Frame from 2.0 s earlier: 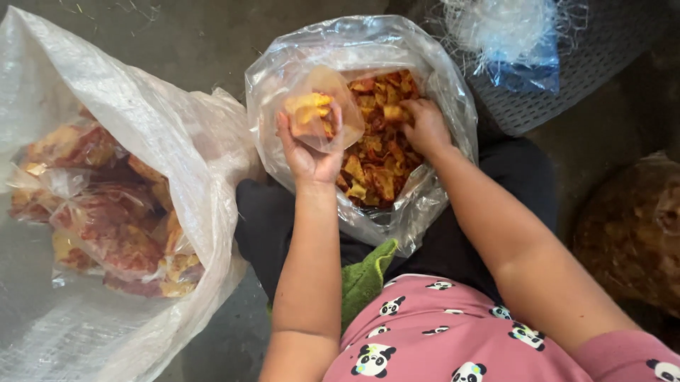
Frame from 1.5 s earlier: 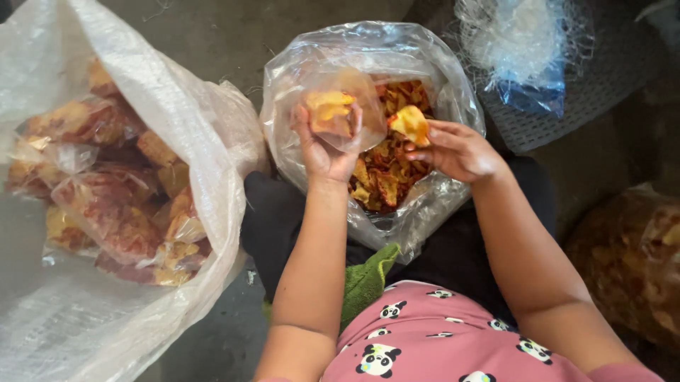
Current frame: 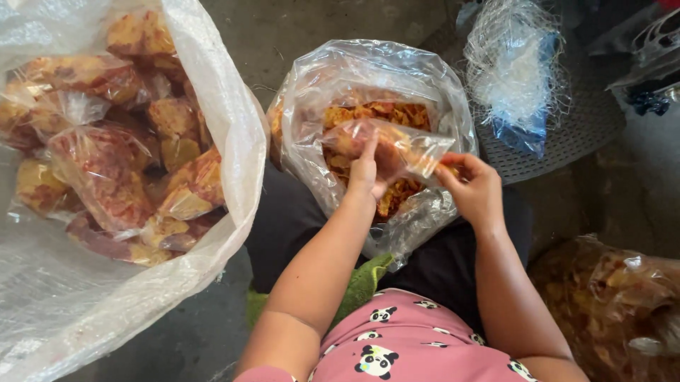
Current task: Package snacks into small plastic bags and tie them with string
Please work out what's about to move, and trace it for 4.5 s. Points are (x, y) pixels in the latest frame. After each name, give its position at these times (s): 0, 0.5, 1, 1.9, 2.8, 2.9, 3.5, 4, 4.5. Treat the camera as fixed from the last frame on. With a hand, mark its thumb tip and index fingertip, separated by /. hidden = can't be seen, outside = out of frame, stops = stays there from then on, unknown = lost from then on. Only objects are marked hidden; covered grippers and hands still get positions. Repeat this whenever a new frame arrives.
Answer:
small clear plastic bag of chips: (382, 144) (389, 153) (398, 131) (432, 167) (411, 152) (412, 152) (409, 147) (418, 155) (414, 156)
handful of yellow-orange chips: (425, 166) (435, 154) (451, 134) (482, 215) (463, 190) (465, 185) (457, 176) (463, 188) (468, 188)
left hand: (374, 127)/(381, 147) (383, 135)/(386, 152) (352, 146)/(385, 123) (404, 146)/(432, 135) (370, 124)/(384, 120) (373, 127)/(390, 121) (378, 134)/(391, 122) (373, 143)/(413, 130) (374, 137)/(407, 136)
right hand: (436, 171)/(443, 159) (440, 188)/(426, 183) (453, 128)/(438, 95) (496, 224)/(478, 191) (465, 217)/(483, 204) (463, 202)/(483, 194) (452, 193)/(473, 180) (464, 210)/(476, 192) (470, 199)/(491, 199)

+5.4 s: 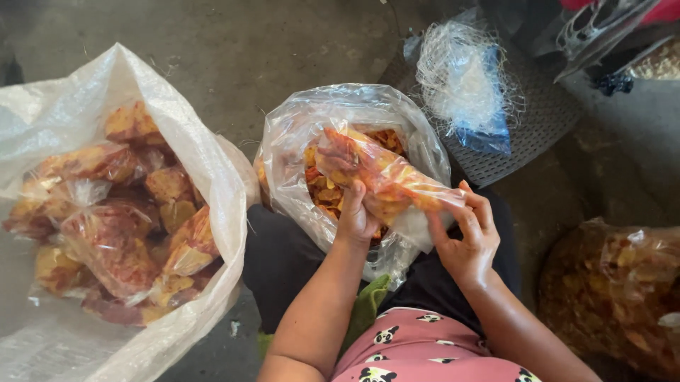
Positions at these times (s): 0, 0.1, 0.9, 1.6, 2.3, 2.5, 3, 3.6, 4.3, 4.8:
small clear plastic bag of chips: (377, 175) (374, 173) (374, 173) (383, 176) (388, 178) (391, 182) (405, 196) (407, 186) (433, 202) (515, 233)
left hand: (358, 177)/(370, 158) (362, 183)/(362, 150) (370, 183)/(375, 174) (378, 171)/(388, 170) (388, 174)/(400, 178) (391, 173)/(405, 179) (370, 178)/(375, 195) (416, 209)/(396, 160) (447, 233)/(427, 155) (543, 223)/(532, 192)
right hand: (427, 206)/(441, 200) (424, 209)/(432, 200) (425, 219)/(431, 203) (417, 208)/(415, 186) (429, 203)/(424, 197) (426, 194)/(427, 192) (436, 193)/(432, 186) (424, 185)/(425, 186) (457, 209)/(464, 203) (523, 199)/(527, 198)

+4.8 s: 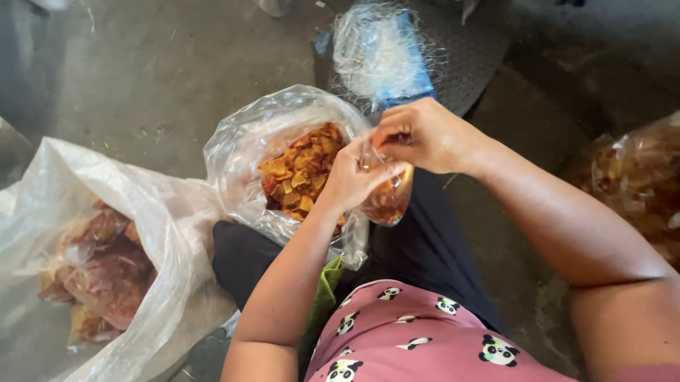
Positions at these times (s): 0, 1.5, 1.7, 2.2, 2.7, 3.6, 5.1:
small clear plastic bag of chips: (387, 186) (443, 200) (445, 206) (439, 202) (432, 223) (428, 222) (404, 208)
left hand: (408, 169)/(396, 144) (433, 231)/(431, 156) (439, 241)/(435, 164) (435, 242)/(419, 170) (435, 256)/(431, 184) (435, 250)/(422, 181) (417, 178)/(412, 161)
right hand: (378, 153)/(380, 152) (492, 134)/(477, 131) (473, 182)/(459, 171) (487, 147)/(470, 122) (469, 242)/(448, 240) (449, 228)/(452, 225) (397, 157)/(397, 155)

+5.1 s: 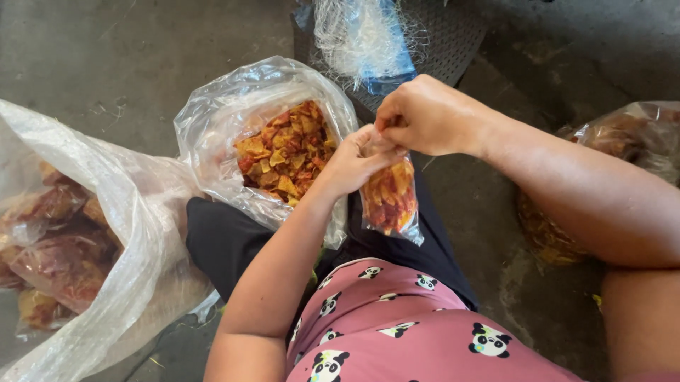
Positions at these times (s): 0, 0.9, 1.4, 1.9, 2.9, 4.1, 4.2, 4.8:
small clear plastic bag of chips: (389, 189) (236, 132) (232, 125) (243, 124) (215, 126) (253, 127) (254, 123) (259, 130)
pinch of orange chips: hidden hidden (322, 160) (226, 95) hidden hidden hidden hidden
pinch of red-orange chips: hidden hidden hidden hidden (310, 160) (261, 120) (263, 118) hidden
left hand: (402, 159)/(397, 141) (253, 149)/(214, 132) (249, 149)/(216, 133) (263, 145)/(224, 117) (233, 131)/(192, 123) (271, 145)/(233, 117) (270, 146)/(234, 117) (277, 148)/(246, 119)
right hand: (383, 136)/(383, 135) (292, 101)/(285, 102) (320, 168)/(326, 159) (235, 104)/(218, 97) (308, 163)/(306, 164) (274, 109)/(268, 111) (268, 102)/(263, 108) (281, 123)/(288, 121)

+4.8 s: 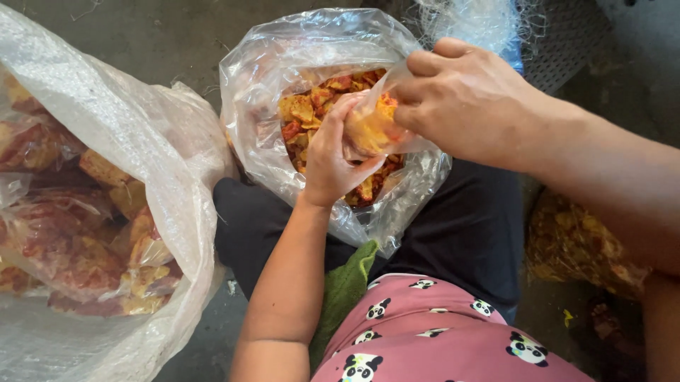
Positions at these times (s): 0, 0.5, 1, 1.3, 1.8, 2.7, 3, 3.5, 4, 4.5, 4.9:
small clear plastic bag of chips: (376, 122) (446, 171) (535, 203) (551, 200) (572, 243) (543, 265) (564, 271) (580, 250) (595, 258) (587, 220) (557, 178)
left hand: (387, 148)/(363, 102) (446, 206)/(430, 142) (557, 199)/(557, 168) (565, 234)/(557, 146) (569, 278)/(572, 195) (518, 277)/(510, 210) (554, 293)/(548, 214) (616, 313)/(608, 184) (595, 237)/(585, 231) (601, 187)/(597, 196) (561, 144)/(566, 147)
right hand: (413, 122)/(427, 125) (504, 195)/(497, 167) (574, 180)/(582, 180) (596, 217)/(588, 196) (632, 265)/(599, 248) (582, 287)/(575, 273) (595, 260)/(592, 258) (603, 274)/(616, 266) (632, 222)/(630, 230) outside (568, 74)/(563, 75)

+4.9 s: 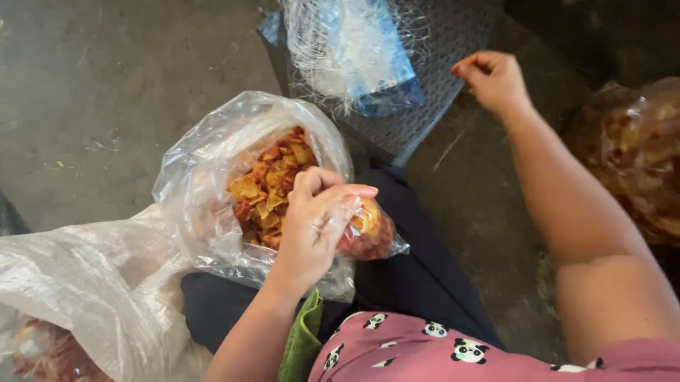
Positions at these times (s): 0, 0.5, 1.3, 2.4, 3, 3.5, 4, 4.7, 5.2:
small clear plastic bag of chips: (367, 228) (357, 220) (324, 222) (283, 327) (219, 373) outside outside outside outside
piece of thin white string: hidden (424, 46) (421, 46) (318, 219) (259, 235) (266, 288) (272, 338) (268, 308) (284, 355)
left hand: (352, 200)/(373, 193) (360, 217)/(362, 206) (308, 209)/(291, 235) (198, 237)/(231, 224) (143, 315)/(174, 315) (211, 356)/(238, 356) (279, 335)/(275, 337) (277, 342)/(279, 353) (217, 381)/(176, 334)
right hand: (459, 66)/(455, 69) (439, 47)/(432, 42) (436, 39)/(436, 35) (386, 185)/(378, 179) (406, 122)/(392, 116) (290, 344)/(286, 345) (259, 354)/(252, 348) (266, 282)/(259, 271) (250, 322)/(247, 314)

